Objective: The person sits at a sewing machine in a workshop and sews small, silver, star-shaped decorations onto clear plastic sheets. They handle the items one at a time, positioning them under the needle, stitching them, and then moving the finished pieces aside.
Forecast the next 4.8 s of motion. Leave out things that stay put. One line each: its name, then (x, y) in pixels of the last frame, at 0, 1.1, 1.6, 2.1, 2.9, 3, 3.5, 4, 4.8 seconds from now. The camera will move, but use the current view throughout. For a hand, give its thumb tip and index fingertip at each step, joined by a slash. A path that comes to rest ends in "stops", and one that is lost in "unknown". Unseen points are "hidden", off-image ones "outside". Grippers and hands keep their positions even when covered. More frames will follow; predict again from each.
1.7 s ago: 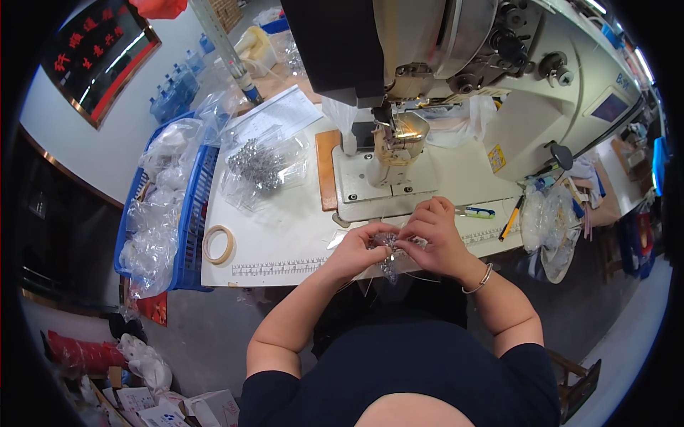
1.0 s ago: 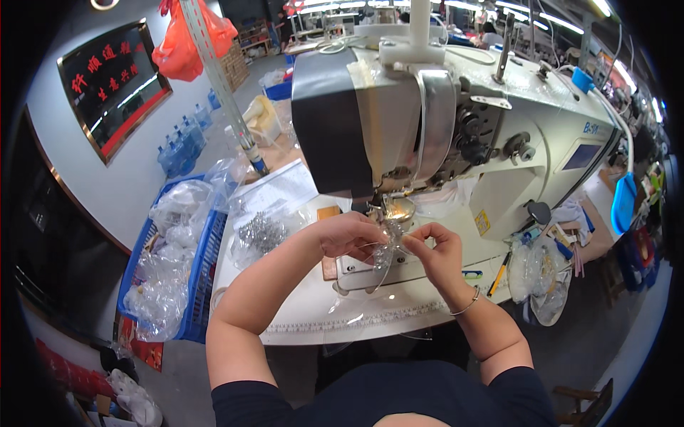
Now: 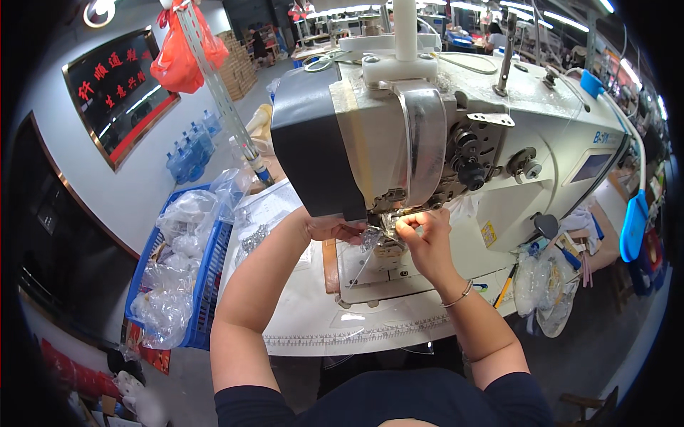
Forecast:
silver rhinestone decoration on clear plastic sheet: (375, 235) (376, 236) (385, 278) (367, 305) (385, 320) (384, 320) stops
left hand: (363, 223)/(376, 196) (365, 228)/(368, 223) (375, 319)/(381, 292) (365, 308)/(365, 302) (368, 322)/(372, 303) (367, 319)/(368, 298) (359, 311)/(367, 303) (359, 315)/(363, 308) (375, 320)/(372, 307)
right hand: (401, 226)/(403, 225) (399, 231)/(402, 227) (405, 287)/(406, 287) (406, 321)/(407, 315) (393, 300)/(392, 300) (392, 300)/(392, 300) (392, 303)/(392, 302) stops

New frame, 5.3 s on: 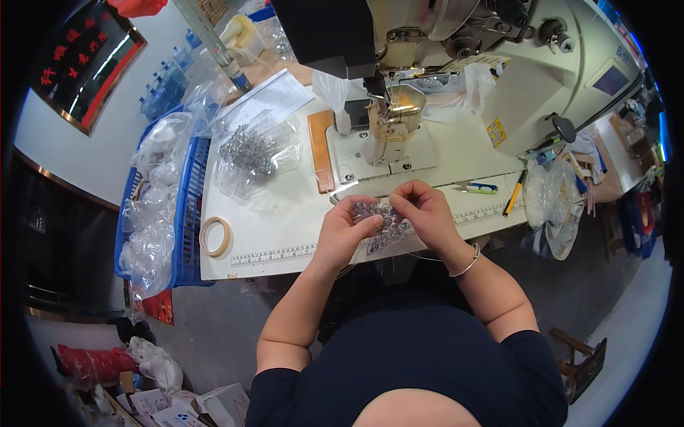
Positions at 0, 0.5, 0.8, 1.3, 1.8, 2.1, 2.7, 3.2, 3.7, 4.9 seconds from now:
silver rhinestone decoration on clear plastic sheet: (386, 223) (386, 223) (385, 222) (361, 189) (357, 202) (343, 220) (361, 215) (368, 208) (366, 208) (376, 219)
left hand: (380, 219)/(375, 202) (380, 219)/(375, 202) (381, 221)/(375, 202) (393, 268)/(354, 198) (338, 212)/(333, 190) (326, 232)/(314, 209) (347, 225)/(344, 204) (350, 216)/(351, 197) (360, 222)/(351, 196) (369, 223)/(366, 209)
right hand: (392, 200)/(394, 200) (394, 200)/(395, 199) (392, 202)/(394, 198) (379, 212)/(375, 206) (385, 195)/(391, 152) (414, 179)/(395, 179) (388, 207)/(379, 199) (393, 197)/(383, 192) (392, 198)/(385, 194) (390, 202)/(395, 197)

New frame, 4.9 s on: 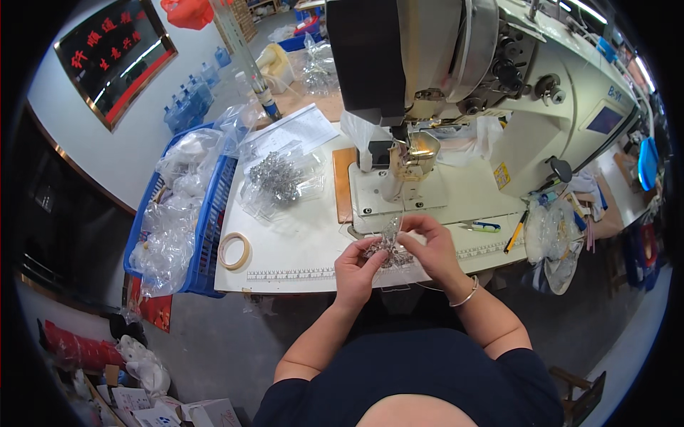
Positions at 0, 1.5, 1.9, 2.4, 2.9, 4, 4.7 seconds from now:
silver rhinestone decoration on clear plastic sheet: (389, 249) (416, 193) (408, 161) (411, 159) (413, 157) (412, 155) (391, 243)
left hand: (382, 252)/(380, 239) (408, 206)/(405, 191) (402, 158)/(396, 152) (400, 165)/(404, 114) (408, 164)/(405, 122) (403, 166)/(404, 127) (383, 266)/(386, 234)
right hand: (402, 234)/(407, 230) (430, 181)/(433, 185) (420, 148)/(429, 157) (417, 144)/(421, 126) (420, 143)/(423, 129) (418, 140)/(423, 131) (475, 234)/(476, 226)

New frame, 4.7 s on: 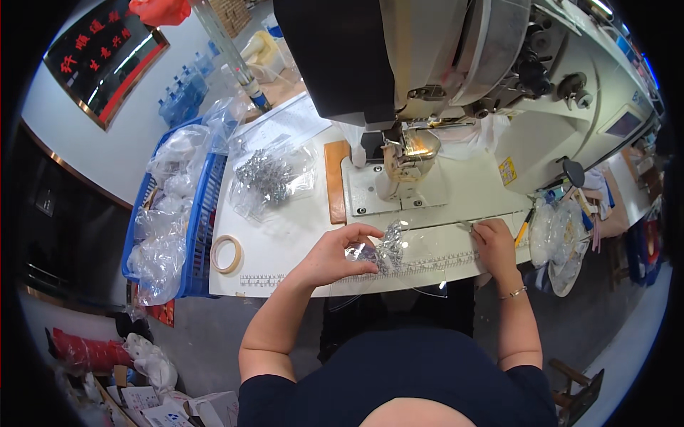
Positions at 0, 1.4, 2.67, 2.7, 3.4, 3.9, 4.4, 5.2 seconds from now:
silver rhinestone decoration on clear plastic sheet: (386, 249) (387, 266) (383, 261) (384, 261) (387, 266) (389, 273) (392, 272) (370, 263)
green and blue thread snips: (473, 230) (415, 224) (434, 246) (431, 249) (413, 274) (406, 266) (406, 267) (412, 286)
left hand: (377, 274)/(381, 239) (387, 283)/(395, 261) (375, 279)/(383, 243) (375, 278)/(383, 243) (376, 266)/(383, 251) (386, 278)/(391, 257) (388, 279)/(393, 258) (368, 282)/(373, 247)
right hand: (477, 234)/(478, 225) (410, 229)/(417, 215) (419, 263)/(424, 237) (414, 265)/(420, 235) (401, 285)/(401, 263) (415, 272)/(412, 261) (413, 273)/(409, 262) (408, 286)/(397, 266)

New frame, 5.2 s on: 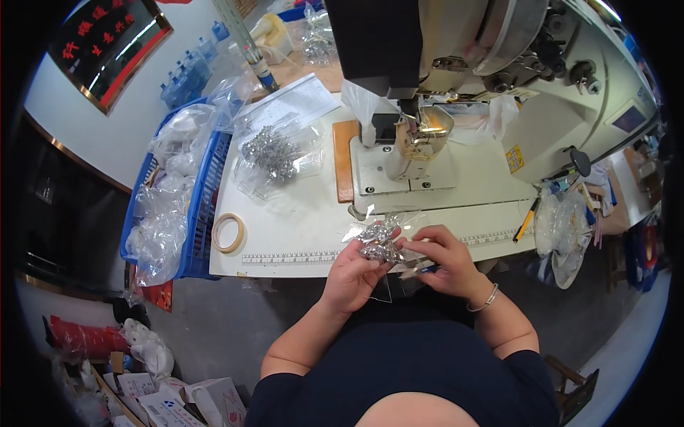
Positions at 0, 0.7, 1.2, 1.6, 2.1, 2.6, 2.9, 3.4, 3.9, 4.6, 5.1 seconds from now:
silver rhinestone decoration on clear plastic sheet: (381, 241) (383, 238) (388, 239) (388, 240) (382, 246) (197, 116) (246, 124) (260, 144) hidden hidden hidden
green and blue thread snips: (421, 267) (418, 227) (413, 248) (411, 248) (417, 238) (477, 231) (479, 230) (485, 229) (502, 226) stops
silver rhinestone decoration: hidden hidden hidden hidden hidden hidden hidden hidden hidden (441, 234) (418, 229)
left hand: (377, 260)/(384, 225) (378, 242)/(385, 231) (380, 242)/(389, 233) (381, 242)/(392, 234) (371, 242)/(384, 230) (186, 134)/(188, 127) (236, 127)/(240, 126) (255, 146)/(260, 144) (340, 201)/(346, 197) (413, 211)/(437, 213) (409, 235)/(409, 213)
right hand: (418, 267)/(409, 245) (408, 238)/(412, 214) (415, 252)/(411, 241) (414, 252)/(413, 242) (428, 240)/(431, 228) (479, 231)/(484, 221) (480, 228)/(485, 219) (482, 226)/(488, 216) (468, 147)/(472, 144) (457, 224)/(459, 217) (434, 226)/(422, 216)

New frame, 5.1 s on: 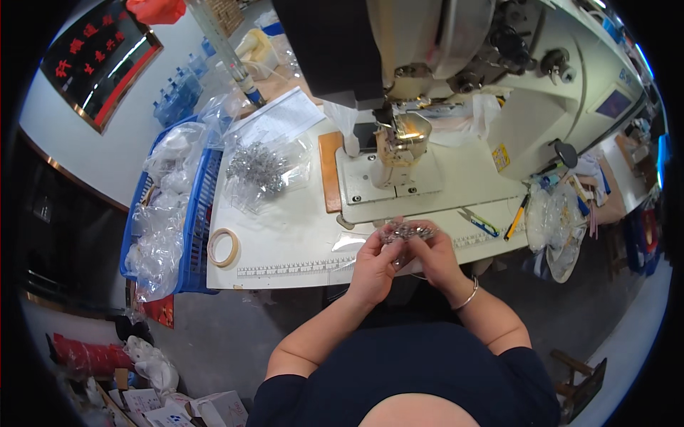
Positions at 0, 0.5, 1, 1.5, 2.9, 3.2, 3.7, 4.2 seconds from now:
silver rhinestone decoration: (404, 235) (469, 212) (465, 221) (462, 218) (413, 222) (415, 216) (397, 237) (389, 216)
clear plastic sheet: (348, 248) (348, 248) (348, 248) (348, 248) (378, 266) (283, 289) (370, 251) (385, 230)
left hand: (396, 241)/(395, 219) (400, 285)/(396, 246) (392, 253)/(391, 237) (393, 250)/(392, 237) (369, 250)/(370, 246) (219, 213)/(212, 203) (350, 196)/(351, 180) (381, 238)/(380, 214)
right hand: (419, 230)/(408, 222) (475, 208)/(468, 206) (469, 219)/(464, 213) (466, 215)/(461, 211) (416, 212)/(404, 214) (425, 209)/(414, 209) (411, 263)/(393, 238) (387, 242)/(388, 214)

